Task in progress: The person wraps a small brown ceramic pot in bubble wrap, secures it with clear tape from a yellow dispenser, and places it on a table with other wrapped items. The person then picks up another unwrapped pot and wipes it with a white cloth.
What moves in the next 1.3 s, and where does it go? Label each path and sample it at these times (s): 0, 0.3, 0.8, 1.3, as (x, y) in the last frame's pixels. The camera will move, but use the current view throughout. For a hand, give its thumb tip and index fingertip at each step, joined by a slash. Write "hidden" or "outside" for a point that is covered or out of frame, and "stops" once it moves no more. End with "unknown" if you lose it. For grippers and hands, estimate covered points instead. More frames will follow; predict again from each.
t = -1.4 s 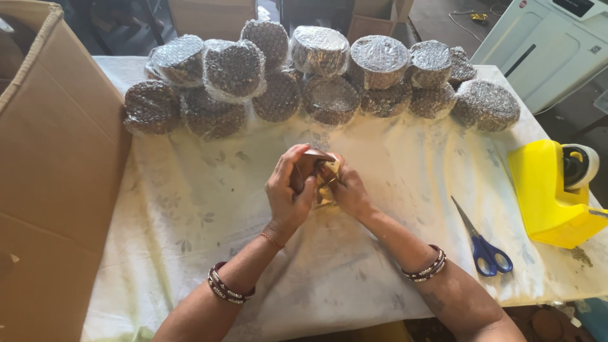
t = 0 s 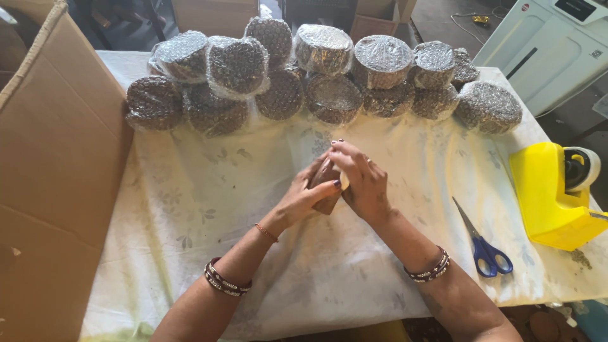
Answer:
small brown ceramic pot: (326, 185) (324, 170) (325, 178) (326, 178)
white wiping cloth: (344, 181) (348, 158) (348, 164) (348, 163)
left hand: (335, 185)/(336, 152) (331, 183)/(320, 136) (332, 185)/(331, 145) (333, 190)/(331, 146)
right hand: (335, 173)/(334, 154) (336, 165)/(333, 144) (352, 170)/(341, 143) (348, 169)/(340, 142)

